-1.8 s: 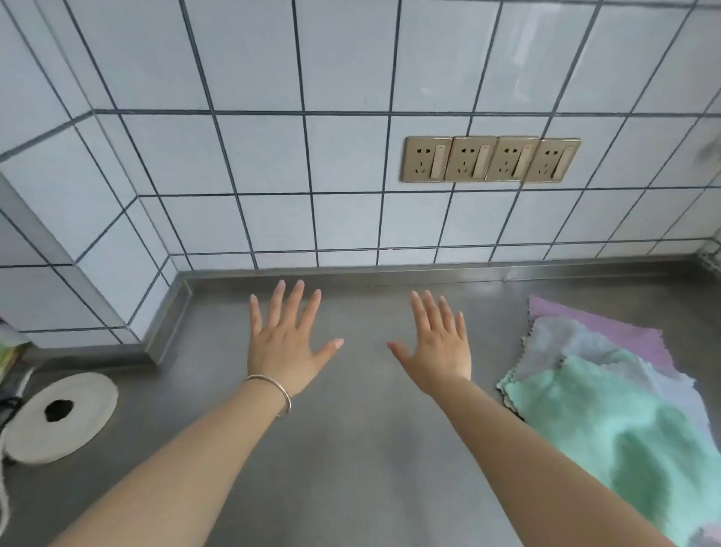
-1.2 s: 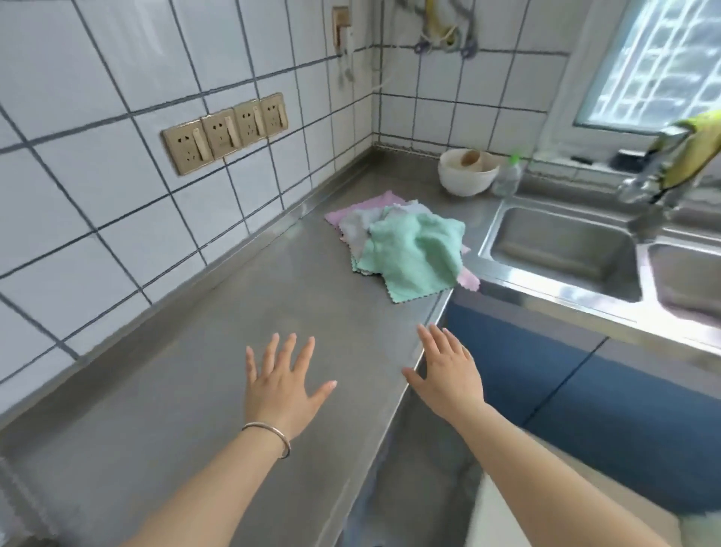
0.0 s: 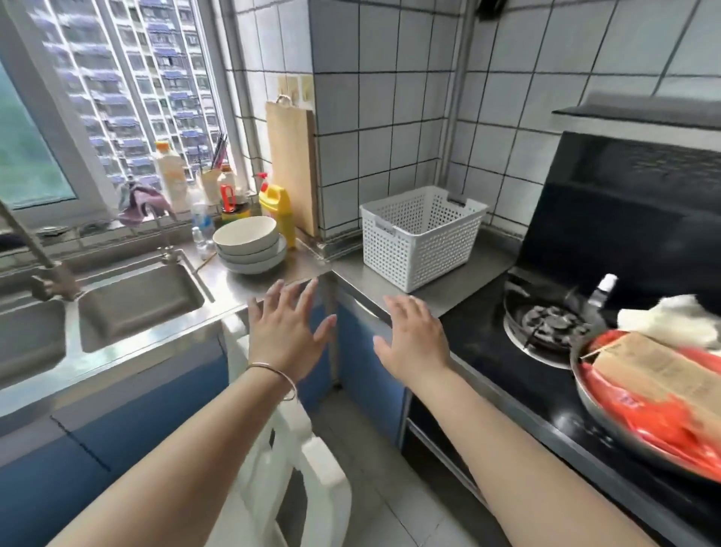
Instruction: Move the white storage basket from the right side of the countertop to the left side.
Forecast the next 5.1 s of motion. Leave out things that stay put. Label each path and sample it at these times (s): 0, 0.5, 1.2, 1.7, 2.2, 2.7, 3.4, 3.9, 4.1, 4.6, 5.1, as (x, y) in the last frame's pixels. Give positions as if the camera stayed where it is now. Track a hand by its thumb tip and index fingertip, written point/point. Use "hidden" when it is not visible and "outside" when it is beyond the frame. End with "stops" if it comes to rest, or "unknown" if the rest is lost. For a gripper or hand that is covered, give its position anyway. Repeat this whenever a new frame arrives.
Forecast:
white perforated storage basket: (422, 237) (422, 237) (425, 231) (424, 234) (367, 207) (189, 237) outside hidden hidden hidden hidden
left hand: (333, 312)/(313, 274) (403, 232)/(390, 213) (378, 224)/(373, 236) (374, 225)/(383, 227) (295, 195)/(302, 201) outside/(18, 278) unknown
right hand: (374, 333)/(387, 291) (444, 241)/(453, 228) (457, 196)/(459, 190) (457, 191)/(463, 203) (410, 162)/(412, 177) (250, 156)/(256, 180) outside unknown

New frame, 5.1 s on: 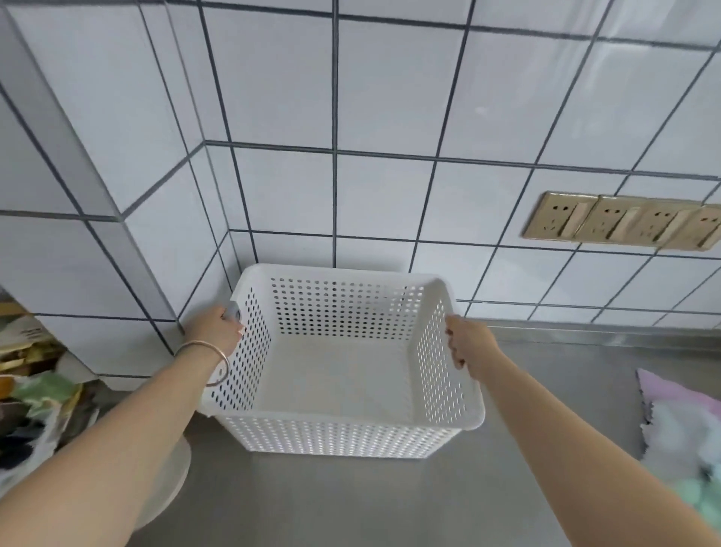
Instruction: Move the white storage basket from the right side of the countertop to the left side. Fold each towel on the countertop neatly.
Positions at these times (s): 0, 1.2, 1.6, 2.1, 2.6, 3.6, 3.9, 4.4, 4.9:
white perforated storage basket: (344, 367) (340, 351) (339, 351) (348, 429) stops
green and pink towel: (699, 500) (699, 500) (699, 500) (699, 500) (699, 500) outside outside (576, 466) outside
left hand: (229, 319)/(234, 323) (217, 316)/(231, 317) (252, 292)/(246, 277) (567, 403)/(559, 391) outside outside outside (558, 453)/(546, 432) outside
right hand: (445, 319)/(447, 336) (441, 305)/(431, 319) (441, 298)/(447, 306) (581, 434)/(577, 417) outside outside outside outside outside

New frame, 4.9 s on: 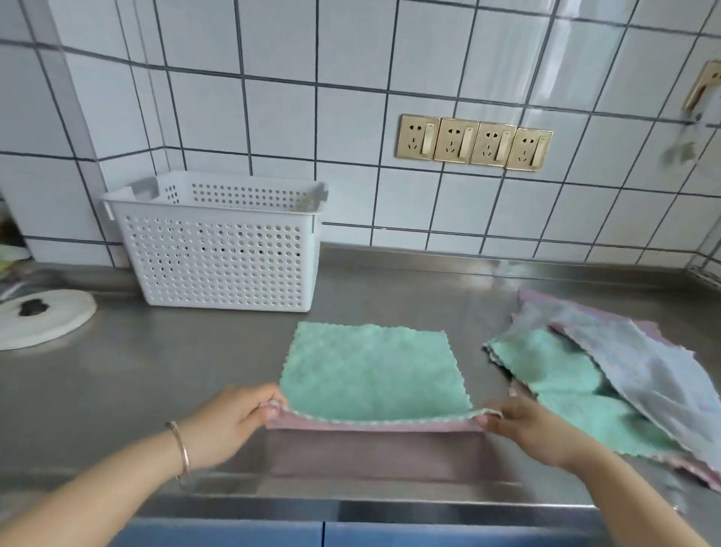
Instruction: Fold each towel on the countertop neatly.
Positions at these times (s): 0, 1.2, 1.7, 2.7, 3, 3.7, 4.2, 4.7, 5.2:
green and pink towel: (374, 378) (381, 391) (381, 395) (375, 389) (358, 387) (327, 373) (328, 379) (331, 380) (360, 321)
left hand: (285, 406)/(294, 420) (296, 347)/(289, 351) (288, 352)/(289, 352) (408, 415)/(404, 373) (410, 343)/(405, 354) (305, 340)/(304, 339) (300, 359)/(292, 334) (339, 398)/(317, 356) (364, 340)/(349, 314)
right hand: (464, 413)/(492, 441) (451, 353)/(454, 373) (453, 356)/(465, 372) (465, 403)/(471, 409) (442, 369)/(436, 366) (366, 396)/(343, 356) (367, 402)/(346, 361) (324, 411)/(336, 383) (357, 342)/(367, 325)

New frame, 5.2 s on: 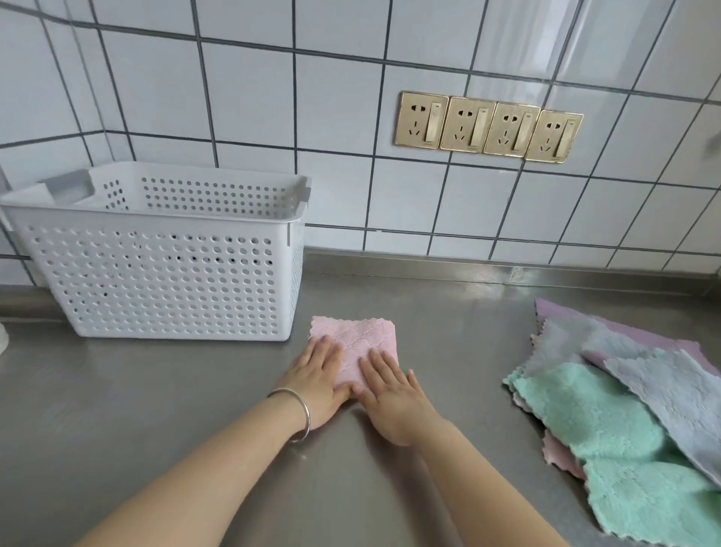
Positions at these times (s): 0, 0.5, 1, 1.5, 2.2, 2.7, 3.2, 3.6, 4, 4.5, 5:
green and pink towel: (353, 350) (351, 306) (353, 314) stops
purple and gray-blue towel: (674, 397) (674, 397) (674, 397) (658, 390) (594, 334) (388, 301) (360, 457) (363, 441) (366, 424) stops
left hand: (358, 380)/(339, 337) (349, 328)/(338, 301) (517, 372)/(515, 342) outside (553, 273)/(544, 293) (287, 203)/(285, 228) (214, 513)/outside (243, 420)/(247, 433) (249, 391)/(244, 393) (251, 390)/(244, 390) (259, 393)/(242, 392)
right hand: (350, 380)/(361, 351) (356, 332)/(358, 311) (612, 427)/(600, 408) outside outside (556, 262)/(516, 234) (510, 541)/outside (465, 454)/(486, 467) (462, 415)/(458, 421) (465, 401)/(465, 403) (465, 408)/(478, 417)

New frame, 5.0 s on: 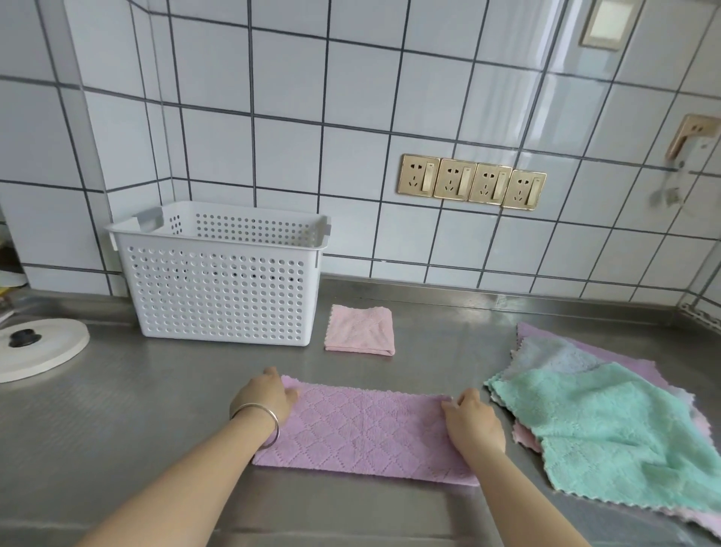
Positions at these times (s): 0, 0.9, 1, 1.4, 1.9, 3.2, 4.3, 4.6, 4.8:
purple and gray-blue towel: (366, 432) (358, 427) (356, 427) (323, 408) (321, 415) (249, 381) (219, 377) stops
green and pink towel: (608, 429) (608, 429) (608, 429) (608, 429) (608, 429) (608, 429) (608, 429) (633, 423) (636, 413)
left hand: (287, 383)/(273, 383) (405, 410)/(397, 404) (408, 369)/(405, 404) (323, 368)/(320, 374) (292, 395)/(287, 375) (220, 403)/(227, 369) (476, 414)/(474, 403) (580, 459)/(585, 431) (592, 427)/(594, 449)
right hand: (451, 399)/(462, 409) (452, 412)/(452, 410) (419, 405)/(422, 399) (355, 435)/(346, 386) (358, 436)/(340, 394) (222, 418)/(238, 380) (561, 456)/(561, 451) (613, 451)/(591, 448) (664, 443)/(639, 438)

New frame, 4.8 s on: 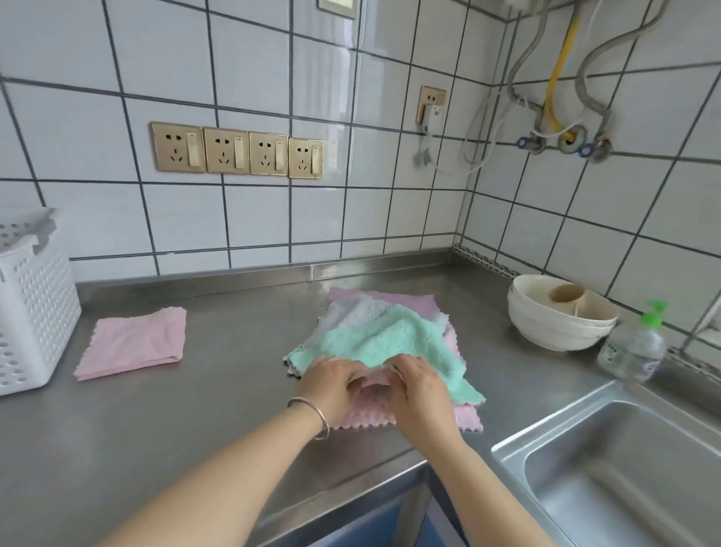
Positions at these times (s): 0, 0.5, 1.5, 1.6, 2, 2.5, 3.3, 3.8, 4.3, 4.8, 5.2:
green and pink towel: (383, 350) (350, 341) (180, 458) (186, 475) (196, 456) (202, 443) (206, 441) (198, 442) (182, 442) (153, 437) (155, 434)
left hand: (359, 372)/(362, 391) (266, 294)/(251, 312) outside outside (8, 462)/outside (17, 429)/(8, 449) (74, 426)/(54, 413) (146, 476)/(171, 412) (178, 416)/(194, 395) (112, 396)/(132, 423) (58, 424)/(51, 415)
right hand: (396, 369)/(385, 371) (411, 271)/(400, 283) (267, 454)/(280, 462) (267, 471)/(275, 484) (246, 411)/(256, 421) (255, 387)/(251, 401) (247, 380)/(270, 367) (263, 432)/(280, 420) (239, 419)/(240, 408) (120, 489)/(98, 452) (123, 479)/(101, 415)

